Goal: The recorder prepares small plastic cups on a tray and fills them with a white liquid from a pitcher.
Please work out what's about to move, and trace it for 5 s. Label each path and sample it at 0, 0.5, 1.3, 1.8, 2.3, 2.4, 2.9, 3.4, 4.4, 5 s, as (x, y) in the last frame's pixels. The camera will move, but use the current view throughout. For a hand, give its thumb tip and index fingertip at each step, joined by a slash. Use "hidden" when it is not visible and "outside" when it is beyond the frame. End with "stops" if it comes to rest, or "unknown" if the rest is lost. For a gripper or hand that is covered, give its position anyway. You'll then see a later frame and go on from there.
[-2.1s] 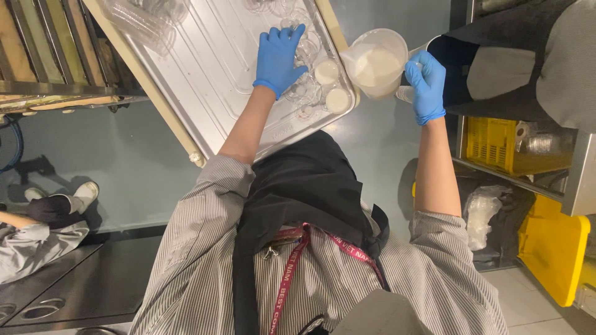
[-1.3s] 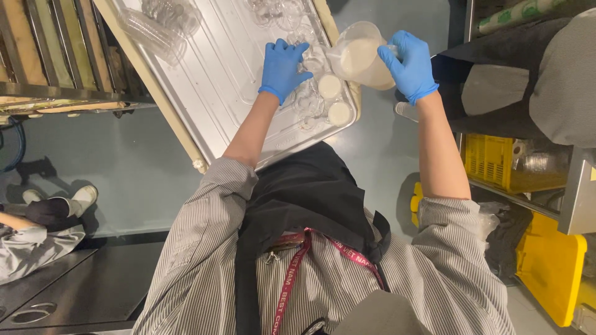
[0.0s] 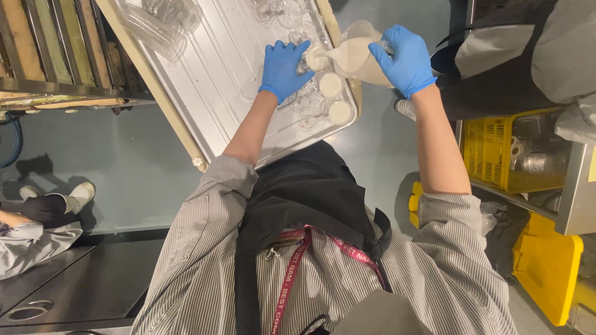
translucent plastic pitcher: (361, 54) (364, 55) (365, 46) (353, 32) (349, 31) (348, 30) (349, 29) (350, 29) (353, 22) (337, 0)
left hand: (312, 74)/(308, 41) (286, 51)/(269, 38) (278, 34)/(270, 30) (275, 32)/(270, 30) (275, 30)/(269, 29) (275, 30)/(269, 30) (274, 33)/(267, 33) (273, 34)/(267, 36) (269, 45)/(263, 47) (244, 75)/(238, 68)
right hand: (370, 47)/(385, 43) (370, 47)/(386, 44) (388, 40)/(396, 47) (368, 19)/(384, 20) (352, 20)/(369, 12) (352, 21)/(368, 12) (352, 19)/(369, 11) (352, 19)/(369, 10) (375, 7)/(381, 16) outside

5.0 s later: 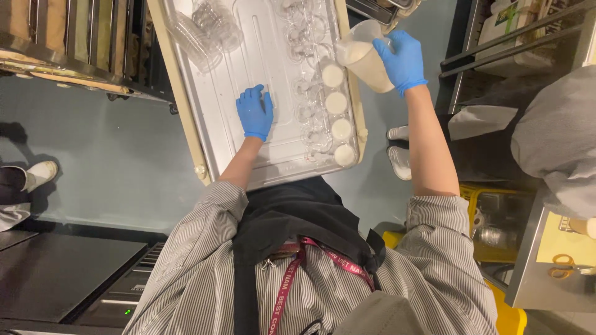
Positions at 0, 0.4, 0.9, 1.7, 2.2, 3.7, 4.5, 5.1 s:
translucent plastic pitcher: (367, 56) (364, 53) (364, 54) (363, 53) (366, 53) (357, 18) stops
right hand: (376, 41)/(388, 39) (367, 40)/(380, 33) (367, 41)/(380, 34) (365, 40)/(379, 33) (375, 37)/(384, 33) (356, 1)/outside stops

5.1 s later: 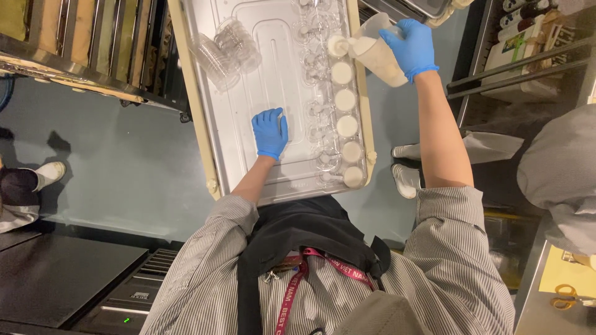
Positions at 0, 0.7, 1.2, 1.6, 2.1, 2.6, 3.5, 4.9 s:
translucent plastic pitcher: (379, 50) (377, 35) (375, 15) (373, 18) (359, 4) outside outside (360, 6)
left hand: (284, 118)/(280, 109) (284, 119)/(280, 109) (279, 109)/(274, 100) (285, 39)/(288, 39) (291, 24)/(292, 19) (290, 26)/(292, 15) (292, 26)/(297, 18) (287, 32)/(293, 27)
right hand: (381, 34)/(395, 26) (395, 18)/(398, 29) outside/(397, 13) (396, 7)/(399, 13) outside outside outside outside

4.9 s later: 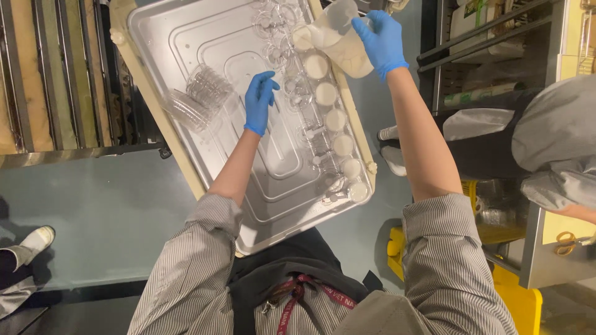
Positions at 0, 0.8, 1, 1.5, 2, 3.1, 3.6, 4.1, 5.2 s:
translucent plastic pitcher: (342, 38) (338, 51) (336, 54) (344, 56) (356, 84) (348, 85) (352, 84) (333, 7) outside
left hand: (268, 81)/(272, 73) (220, 192)/(188, 185) (203, 197)/(170, 198) (193, 201)/(164, 203) (194, 200)/(166, 202) (192, 200)/(165, 202) (177, 168)/(157, 173) (171, 159)/(148, 164) (170, 157)/(144, 161)
right hand: (352, 24)/(365, 15) (338, 43)/(350, 33) (335, 47)/(347, 35) (356, 37)/(364, 32) (363, 71)/(374, 65) (349, 80)/(359, 71) (366, 71)/(371, 69) outside outside

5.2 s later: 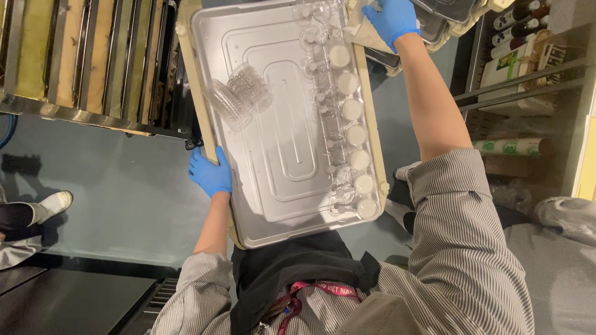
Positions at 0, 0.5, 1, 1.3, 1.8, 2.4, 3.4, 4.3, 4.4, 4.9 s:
translucent plastic pitcher: (371, 25) (373, 22) (374, 18) (373, 17) (372, 23) outside outside outside outside outside
right hand: (366, 8)/(378, 5) (358, 8)/(371, 3) (353, 10)/(365, 1) (350, 11)/(363, 5) (372, 3)/outside outside outside outside outside outside

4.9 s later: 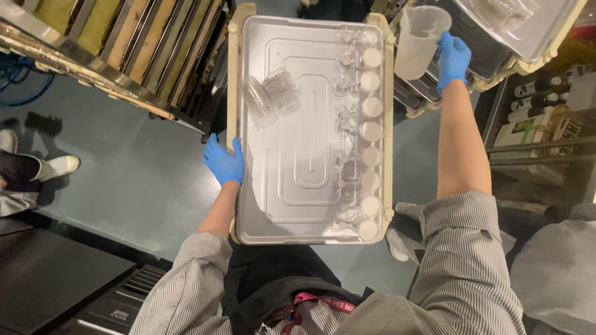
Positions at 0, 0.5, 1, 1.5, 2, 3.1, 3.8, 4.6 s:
translucent plastic pitcher: (420, 39) (337, 160) outside outside outside outside outside outside
left hand: (236, 138)/(212, 133) (223, 203)/(218, 202) outside outside outside outside outside outside
right hand: (444, 30)/(439, 39) (350, 207)/(339, 195) outside outside outside outside outside outside

